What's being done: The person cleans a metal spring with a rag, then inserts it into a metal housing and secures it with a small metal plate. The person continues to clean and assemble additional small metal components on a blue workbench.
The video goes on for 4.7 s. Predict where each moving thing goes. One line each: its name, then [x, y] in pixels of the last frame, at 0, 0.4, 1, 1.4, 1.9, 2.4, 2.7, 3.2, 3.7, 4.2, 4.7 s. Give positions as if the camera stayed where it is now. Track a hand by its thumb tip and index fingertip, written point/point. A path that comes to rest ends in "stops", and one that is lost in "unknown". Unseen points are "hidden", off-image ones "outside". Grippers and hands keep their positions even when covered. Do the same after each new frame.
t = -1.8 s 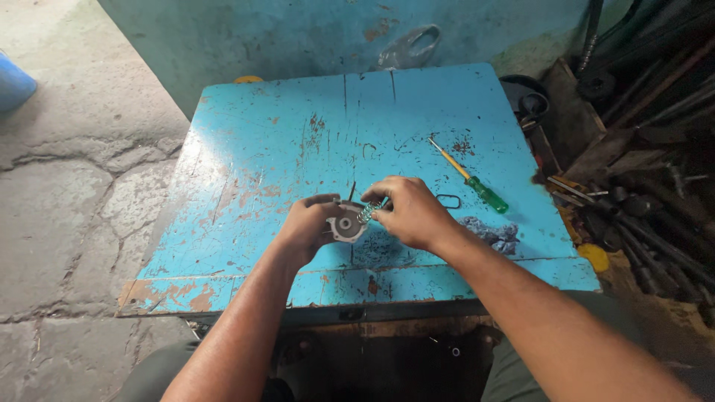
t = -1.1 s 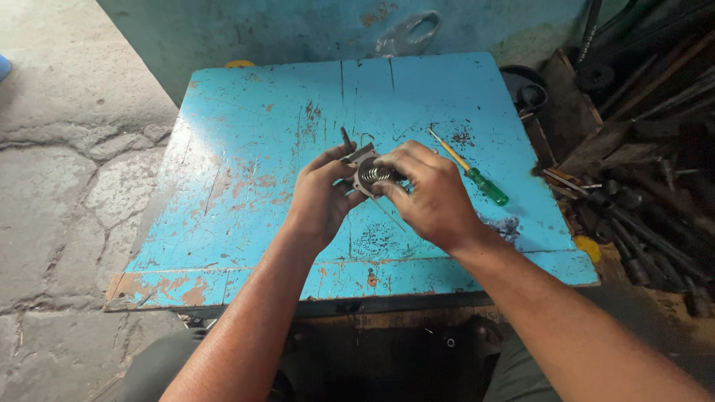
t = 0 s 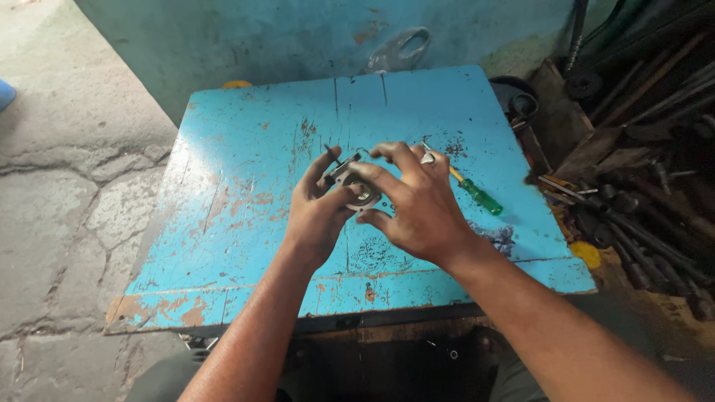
metal pump housing: [357, 190] [363, 175] [368, 155] [375, 155] [382, 158] [378, 158] [383, 156] [391, 156] [378, 148] [357, 162] [362, 157]
metal coil spring: [363, 194] [364, 172] [373, 164] [380, 162] [380, 164] [381, 166] [386, 163] [390, 167] [383, 158] [363, 175] [368, 166]
left hand: [352, 189]/[337, 151] [361, 177]/[340, 141] [377, 178]/[351, 112] [402, 180]/[354, 110] [392, 174]/[364, 122] [392, 176]/[355, 116] [400, 180]/[355, 115] [395, 177]/[365, 119] [354, 136]/[356, 108] [274, 117]/[354, 120] [312, 110]/[351, 113]
right hand: [361, 224]/[358, 171] [372, 167]/[362, 155] [369, 179]/[371, 144] [383, 174]/[388, 155] [385, 170]/[400, 168] [379, 179]/[390, 160] [377, 175]/[389, 155] [385, 163]/[410, 164] [370, 173]/[390, 151] [356, 188]/[362, 153] [369, 172]/[359, 140]

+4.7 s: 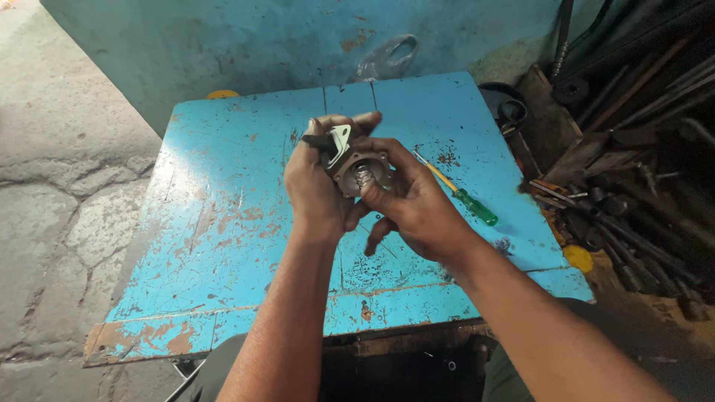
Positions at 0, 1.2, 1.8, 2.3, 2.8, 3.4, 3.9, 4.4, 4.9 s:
metal pump housing: [357, 168] [350, 164] [380, 159] [391, 140] [399, 151] [399, 145] [399, 150] [400, 137] [402, 151]
metal coil spring: [364, 176] [355, 163] [386, 152] [415, 138] [417, 138] [419, 139] [421, 136] stops
left hand: [305, 119]/[346, 122] [302, 151]/[329, 137] [309, 105]/[389, 116] [334, 119]/[388, 111] [363, 150]/[402, 121] [359, 140]/[399, 119] [363, 144]/[401, 118] [362, 136]/[397, 126] [380, 154]/[404, 131]
right hand: [365, 184]/[355, 149] [377, 162]/[353, 140] [388, 148]/[381, 142] [443, 107]/[396, 117] [425, 124]/[412, 128] [441, 116]/[407, 121] [428, 117]/[411, 123] [449, 107]/[402, 131] [428, 128]/[406, 138]

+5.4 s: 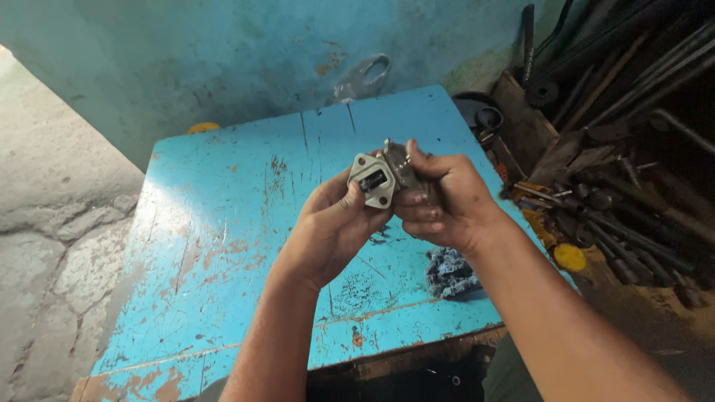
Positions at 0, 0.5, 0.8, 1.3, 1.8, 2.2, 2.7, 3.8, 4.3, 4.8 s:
metal pump housing: [383, 178] [388, 182] [382, 178] [370, 188] [372, 185] [377, 186] [374, 196] [372, 190] [373, 199] [376, 196]
metal coil spring: [403, 163] [391, 171] [383, 176] [370, 183] hidden hidden hidden hidden [373, 194] [378, 190]
left hand: [357, 183]/[379, 159] [360, 197]/[383, 160] [372, 192]/[377, 155] [386, 199]/[377, 170] [394, 191]/[382, 166] [380, 184]/[385, 172] [386, 194]/[381, 179] [389, 194]/[381, 173] [389, 202]/[379, 179] [395, 207]/[381, 165]
right hand: [413, 136]/[381, 158] [400, 154]/[391, 162] [364, 167]/[359, 167] [389, 208]/[363, 189] [374, 195]/[369, 189] [370, 194]/[363, 189] [385, 204]/[364, 193] [380, 201]/[360, 188] [372, 213]/[366, 191] [384, 205]/[364, 181]

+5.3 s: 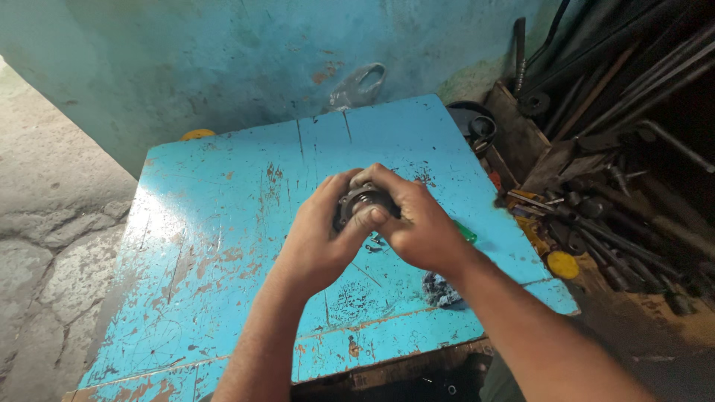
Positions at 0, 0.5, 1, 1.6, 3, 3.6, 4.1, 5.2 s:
metal pump housing: [363, 205] [365, 207] [367, 206] [366, 207] [349, 171] [356, 180] stops
metal coil spring: [364, 201] [366, 202] [365, 204] [363, 206] [350, 171] [357, 178] [354, 173] [357, 180]
left hand: [384, 216]/[367, 177] [384, 220]/[367, 174] [385, 211]/[375, 179] [391, 223]/[358, 155] [349, 181]/[336, 143] [358, 185]/[345, 168] [353, 186]/[333, 166] [349, 189]/[331, 172]
right hand: [363, 213]/[354, 196] [373, 217]/[357, 189] [381, 210]/[359, 193] [355, 226]/[350, 191] [370, 180]/[357, 156] [368, 187]/[364, 171] [371, 183]/[364, 166] [372, 188]/[372, 177]

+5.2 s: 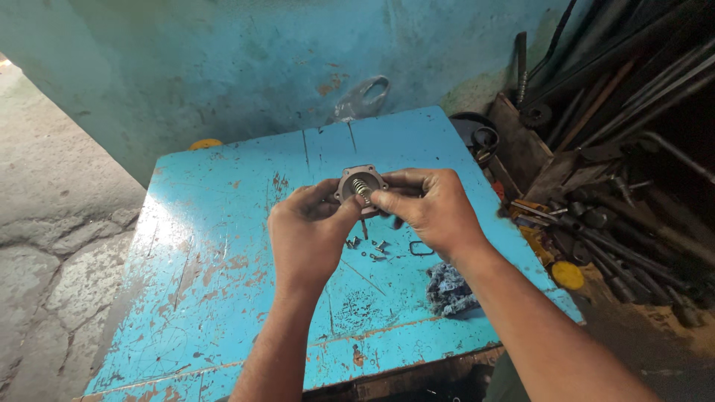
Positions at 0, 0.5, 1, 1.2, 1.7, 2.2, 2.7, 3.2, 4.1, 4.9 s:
left hand: [354, 199]/[336, 183] [360, 208]/[346, 186] [361, 207]/[348, 193] [361, 205]/[347, 188] [362, 207]/[343, 166] [360, 208]/[347, 181] [358, 203]/[345, 193] [353, 199]/[341, 187] [363, 204]/[352, 165] [360, 200]/[349, 170]
right hand: [376, 198]/[376, 187] [378, 205]/[388, 186] [384, 203]/[398, 190] [381, 201]/[389, 182] [372, 204]/[378, 179] [376, 202]/[369, 171] [379, 195]/[380, 186] [371, 200]/[376, 186] [372, 201]/[358, 158] [367, 197]/[371, 176]

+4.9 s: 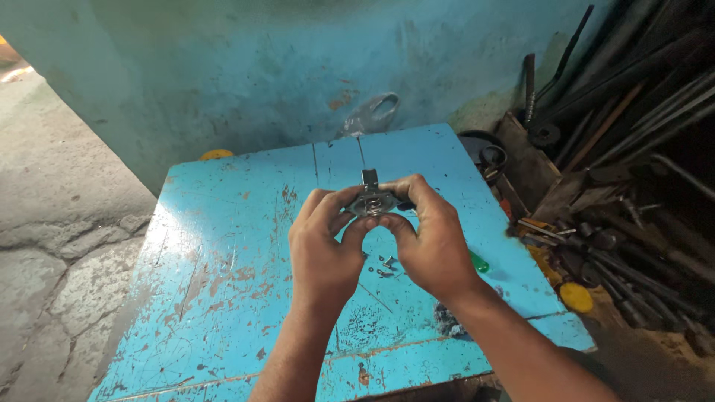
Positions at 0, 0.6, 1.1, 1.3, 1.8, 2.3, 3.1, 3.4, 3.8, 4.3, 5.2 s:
metal pump housing: [373, 199] [371, 201] [375, 211] [377, 215] [375, 218] [370, 206] [370, 208] [370, 215] [367, 216] [374, 219] [364, 231]
metal coil spring: [373, 207] [374, 210] hidden hidden hidden [371, 208] [373, 213] [368, 210] [358, 207] [342, 195] hidden
left hand: [371, 217]/[361, 186] [371, 219]/[360, 199] [369, 218]/[359, 211] [369, 222]/[355, 221] [367, 224]/[353, 220] [378, 222]/[357, 186] [369, 225]/[371, 196] [364, 217]/[365, 195] [353, 211]/[345, 194] [336, 199]/[330, 188] [340, 209]/[350, 205]
right hand: [377, 213]/[383, 193] [387, 214]/[381, 191] [385, 215]/[390, 207] [384, 214]/[393, 213] [382, 218]/[389, 214] [382, 216]/[377, 190] [381, 213]/[377, 193] [384, 207]/[375, 196] [374, 233]/[368, 185] [385, 221]/[377, 192] [388, 220]/[373, 204]

